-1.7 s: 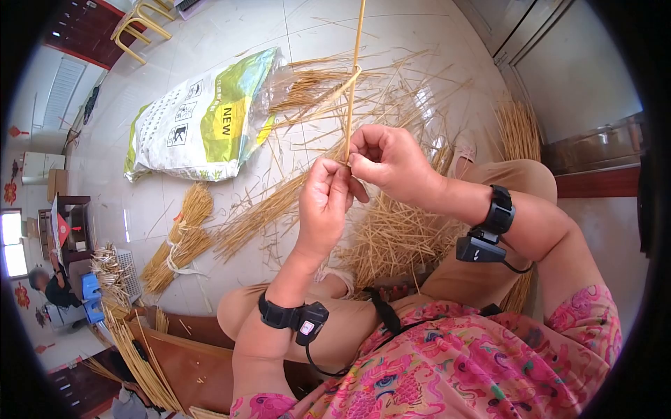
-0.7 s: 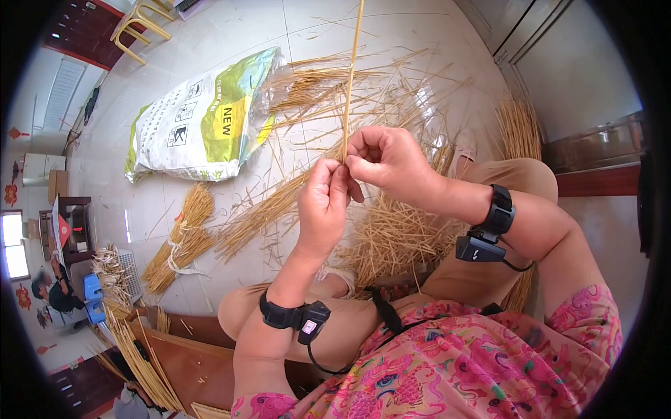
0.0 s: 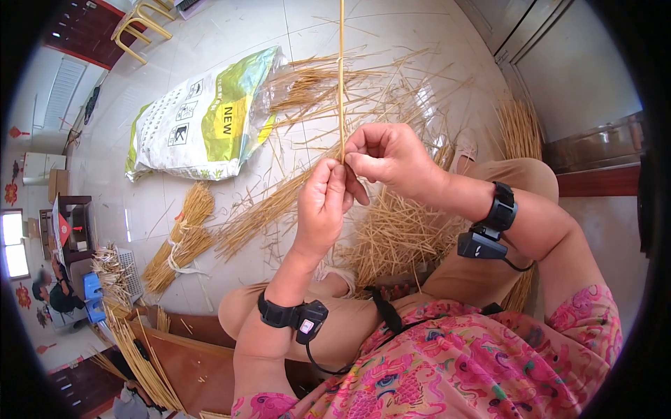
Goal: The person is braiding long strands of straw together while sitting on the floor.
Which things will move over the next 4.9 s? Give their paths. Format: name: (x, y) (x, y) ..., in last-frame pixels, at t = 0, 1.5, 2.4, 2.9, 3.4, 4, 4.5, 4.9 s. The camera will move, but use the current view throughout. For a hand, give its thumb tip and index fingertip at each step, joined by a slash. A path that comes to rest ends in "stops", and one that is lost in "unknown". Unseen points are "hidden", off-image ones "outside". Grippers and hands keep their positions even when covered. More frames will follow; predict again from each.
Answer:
long straw stalk: (341, 68) (351, 67) (371, 73) (362, 69) (359, 69) (357, 63) (343, 64) (388, 62)
pale straw husk strip: (342, 108) (350, 110) (361, 115) (355, 109) (354, 109) (351, 110) (330, 87) outside
left hand: (339, 165)/(353, 177) (339, 171)/(350, 188) (343, 165)/(350, 174) (339, 164)/(351, 172) (339, 164)/(355, 171) (347, 169)/(354, 176) (340, 166)/(347, 172) (315, 168)/(315, 168)
right hand: (352, 160)/(353, 161) (353, 163)/(355, 167) (354, 159)/(356, 159) (354, 163)/(353, 161) (356, 164)/(357, 163) (354, 162)/(357, 160) (368, 120)/(368, 120) (450, 16)/(447, 19)

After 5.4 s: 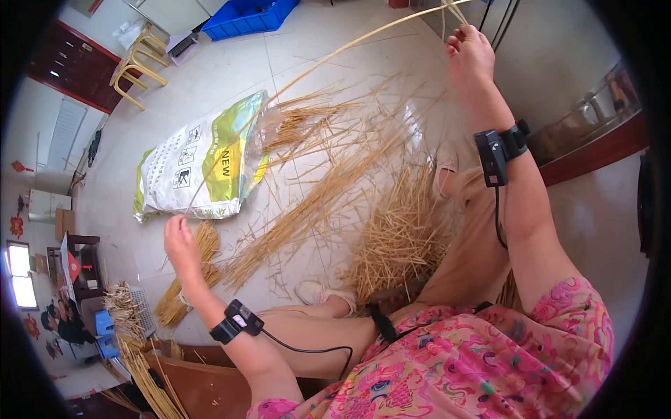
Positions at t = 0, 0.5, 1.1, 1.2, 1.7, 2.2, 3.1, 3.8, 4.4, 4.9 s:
long straw stalk: (304, 75) (121, 80) (313, 73) (354, 70) (374, 90) (345, 105) (352, 116) (337, 105) (337, 104) (307, 109)
pale straw husk strip: (455, 10) (497, 11) hidden hidden hidden hidden hidden hidden hidden hidden
left hand: (184, 221)/(184, 218) (150, 253)/(151, 251) (248, 195)/(250, 193) (261, 193)/(262, 193) (304, 186)/(299, 174) (303, 184)/(303, 181) (310, 185)/(308, 186) (301, 186)/(300, 187) (293, 195)/(294, 197) (284, 190)/(285, 191)
right hand: (463, 24)/(459, 26) (494, 28)/(490, 28) (379, 164)/(374, 147) (355, 109)/(351, 102) (317, 162)/(313, 163) (313, 167)/(307, 170) (316, 176)/(314, 177) (324, 148)/(322, 148) (340, 113)/(338, 113) (348, 217)/(347, 213)

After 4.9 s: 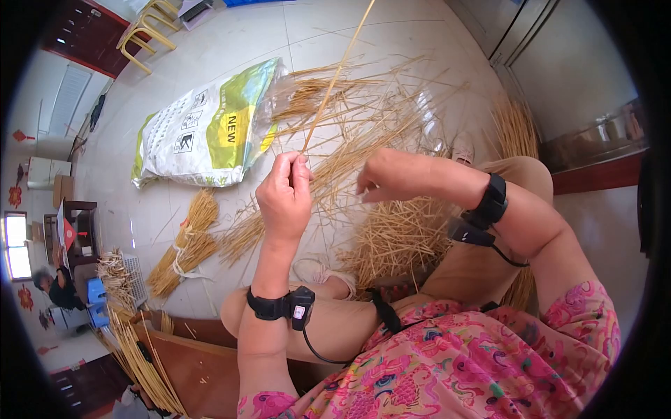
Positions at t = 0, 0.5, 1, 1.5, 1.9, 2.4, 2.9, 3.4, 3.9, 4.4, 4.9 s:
long straw stalk: (338, 73) (385, 75) (386, 77) (364, 77) (393, 77) (382, 72) (390, 67) (391, 60) (352, 72) (353, 67) (386, 67)
left hand: (302, 161)/(303, 161) (328, 156)/(324, 156) (331, 155)/(328, 156) (334, 156)/(332, 155) (328, 157)/(325, 152) (322, 157)/(320, 153) (318, 157)/(316, 153) (321, 157)/(320, 156) (316, 153)/(319, 151) (313, 154)/(315, 154) (330, 158)/(328, 157)
right hand: (368, 197)/(366, 193) (333, 149)/(334, 155) (340, 147)/(338, 149) (341, 146)/(341, 148) (338, 147)/(336, 147) (364, 102)/(361, 108) (372, 98)/(362, 102) (370, 94)/(363, 100) (355, 127)/(353, 134) (341, 168)/(340, 167) (345, 135)/(344, 139)

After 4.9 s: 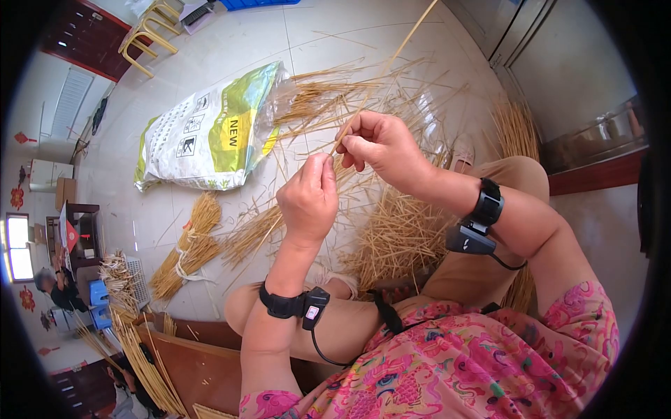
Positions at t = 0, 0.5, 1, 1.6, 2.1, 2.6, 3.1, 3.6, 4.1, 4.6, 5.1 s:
long straw stalk: (385, 71) (380, 73) (338, 73) (375, 75) (376, 82) (365, 77) (389, 80) (345, 80) (358, 79) (282, 81) (233, 96)
left hand: (331, 162)/(328, 160) (334, 164)/(336, 162) (317, 155)/(320, 158) (333, 163)/(335, 165) (327, 162)/(331, 166) (325, 159)/(333, 171) (334, 167)/(339, 171) (315, 161)/(324, 171) (325, 163)/(335, 177) (283, 152)/(301, 154) (268, 145)/(279, 131)
right hand: (345, 139)/(344, 143) (346, 137)/(344, 148) (338, 172)/(347, 181) (339, 152)/(343, 156) (343, 158)/(345, 163) (338, 152)/(340, 154) (340, 156)/(342, 160) (334, 179)/(335, 176) (335, 154)/(336, 161) (381, 224)/(377, 207) (329, 239)/(334, 236)

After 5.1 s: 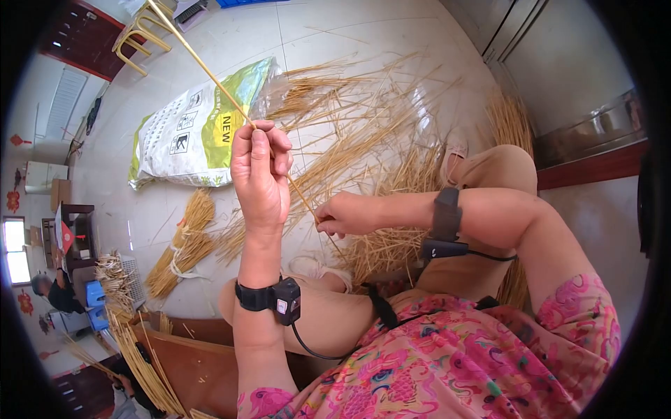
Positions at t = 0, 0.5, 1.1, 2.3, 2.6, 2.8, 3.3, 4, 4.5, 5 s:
long straw stalk: (222, 89) (443, 10) (555, 197) hidden hidden hidden hidden hidden hidden hidden
left hand: (256, 136)/(267, 122) (250, 141)/(239, 134) (255, 140)/(243, 133) (297, 219)/(296, 218) (294, 215)/(294, 214) (306, 211)/(306, 205) (306, 207)/(303, 198) (296, 200)/(294, 198) (317, 207)/(314, 200) (314, 209)/(313, 207)
right hand: (321, 232)/(326, 229) (425, 22)/(426, 18) (552, 264)/(551, 262) (437, 163)/(429, 147) (370, 161)/(366, 147) (371, 155)/(369, 140) (357, 173)/(355, 156) (363, 183)/(363, 166) (368, 189)/(365, 170) (373, 182)/(374, 164)

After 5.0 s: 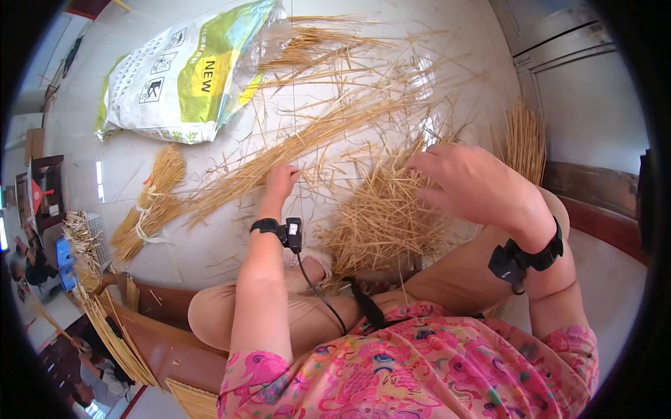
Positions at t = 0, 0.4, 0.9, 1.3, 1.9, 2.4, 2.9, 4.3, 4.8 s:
long straw stalk: (351, 120) (355, 85) (386, 74) (476, 63) (557, 78) (543, 68) (426, 59) (390, 72) (402, 70)
left hand: (298, 175)/(297, 173) (270, 158)/(271, 150) (332, 175)/(337, 163) (270, 130)/(280, 123) (251, 150)/(245, 140) (328, 198)/(331, 193) (372, 188)/(377, 186) (380, 200)/(380, 206) (375, 203)/(392, 201)
right hand: (427, 190)/(429, 170) (393, 179)/(390, 157) (357, 146)/(361, 152) (490, 42)/(475, 45) (604, 69)/(601, 73) (603, 66)/(594, 59) (386, 163)/(381, 166) (382, 194)/(382, 195) (387, 196)/(387, 200)

